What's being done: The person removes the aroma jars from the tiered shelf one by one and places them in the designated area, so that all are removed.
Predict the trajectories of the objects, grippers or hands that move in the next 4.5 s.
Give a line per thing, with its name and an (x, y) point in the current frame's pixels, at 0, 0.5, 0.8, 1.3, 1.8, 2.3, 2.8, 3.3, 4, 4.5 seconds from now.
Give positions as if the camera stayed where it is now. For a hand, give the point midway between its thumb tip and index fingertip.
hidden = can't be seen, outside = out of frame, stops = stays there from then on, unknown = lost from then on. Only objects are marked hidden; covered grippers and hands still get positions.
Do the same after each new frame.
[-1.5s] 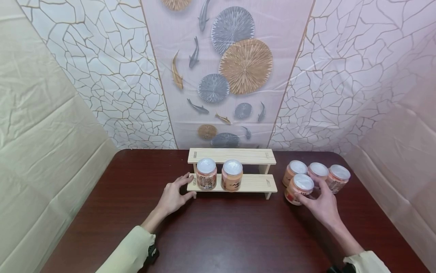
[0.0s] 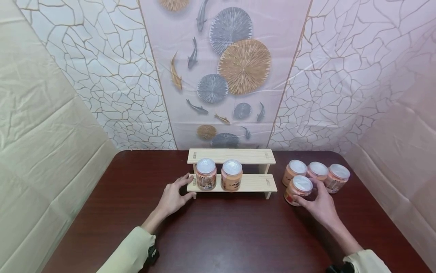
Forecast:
orange aroma jar with white lid: (231, 175) (231, 175) (231, 175) (231, 175) (231, 176) (232, 176) (232, 175) (235, 173) (246, 164) (263, 160)
right hand: (305, 187) (289, 173) (259, 175) (239, 173) (236, 173) (236, 173) (236, 172) (240, 169) (253, 160) (269, 155)

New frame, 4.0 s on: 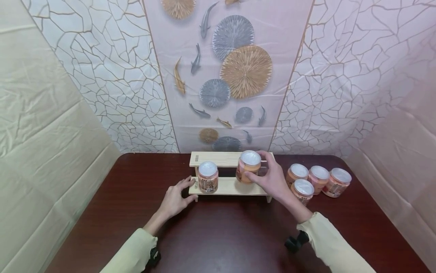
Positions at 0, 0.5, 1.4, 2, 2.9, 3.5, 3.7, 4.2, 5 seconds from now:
orange aroma jar with white lid: (248, 167) (264, 163) (295, 162) (312, 162) (330, 169) (335, 176) (336, 178) (335, 183) (332, 188)
right hand: (254, 163) (270, 159) (302, 156) (318, 158) (338, 164) (343, 172) (344, 173) (344, 178) (340, 184)

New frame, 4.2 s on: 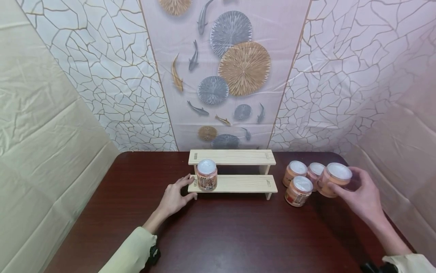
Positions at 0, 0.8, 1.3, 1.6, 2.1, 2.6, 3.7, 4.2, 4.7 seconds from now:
orange aroma jar with white lid: (334, 180) (330, 185) (327, 188) (326, 190) (324, 192) stops
right hand: (343, 175) (339, 181) (336, 184) (333, 186) (331, 188) stops

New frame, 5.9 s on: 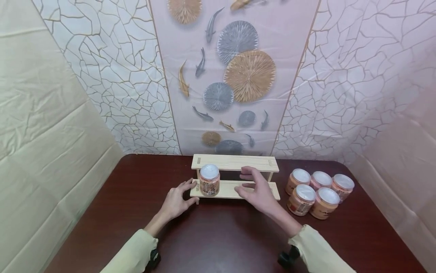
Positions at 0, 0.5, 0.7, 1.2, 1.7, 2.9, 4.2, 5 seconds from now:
pink aroma jar with white lid and picture label: (209, 180) (209, 180) (209, 180) (210, 180) (210, 179) (212, 179) (230, 170) (257, 166)
right hand: (243, 178) (223, 177) (221, 176) (216, 176) (214, 175) (216, 175) (235, 167) (263, 162)

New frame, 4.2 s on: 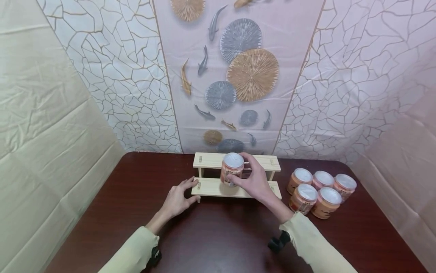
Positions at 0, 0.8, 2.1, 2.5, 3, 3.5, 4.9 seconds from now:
pink aroma jar with white lid and picture label: (232, 169) (259, 165) (308, 167) (321, 168) (334, 171) (350, 175) (367, 191)
right hand: (236, 166) (264, 161) (314, 163) (327, 163) (341, 166) (357, 171) (375, 189)

